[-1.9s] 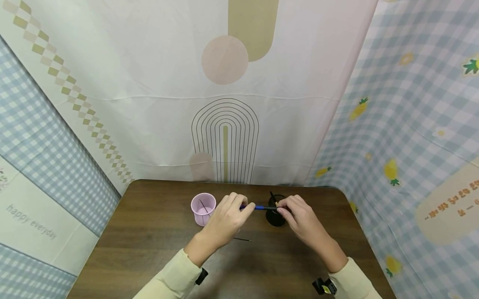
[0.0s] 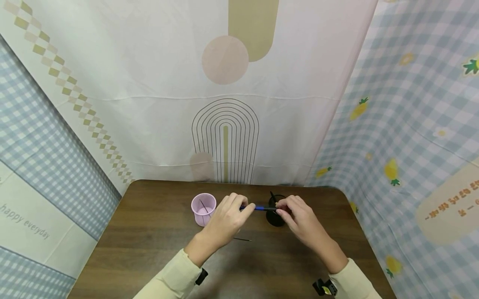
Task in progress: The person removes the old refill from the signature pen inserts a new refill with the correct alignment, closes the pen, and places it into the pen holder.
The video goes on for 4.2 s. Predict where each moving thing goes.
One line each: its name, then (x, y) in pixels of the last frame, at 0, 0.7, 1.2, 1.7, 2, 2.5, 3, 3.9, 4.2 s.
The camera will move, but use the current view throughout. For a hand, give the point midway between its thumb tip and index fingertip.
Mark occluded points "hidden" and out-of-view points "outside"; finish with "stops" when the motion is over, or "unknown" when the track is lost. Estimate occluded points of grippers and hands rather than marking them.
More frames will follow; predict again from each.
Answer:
blue signature pen: (261, 208) (262, 209) (262, 208) (262, 209) (262, 209) (262, 208) (263, 206) (275, 202) (281, 199)
left hand: (252, 207) (252, 207) (251, 207) (253, 206) (253, 206) (257, 207) (252, 207) (245, 212) (242, 214)
right hand: (279, 210) (280, 212) (275, 210) (271, 211) (270, 210) (273, 209) (277, 207) (289, 202) (294, 199)

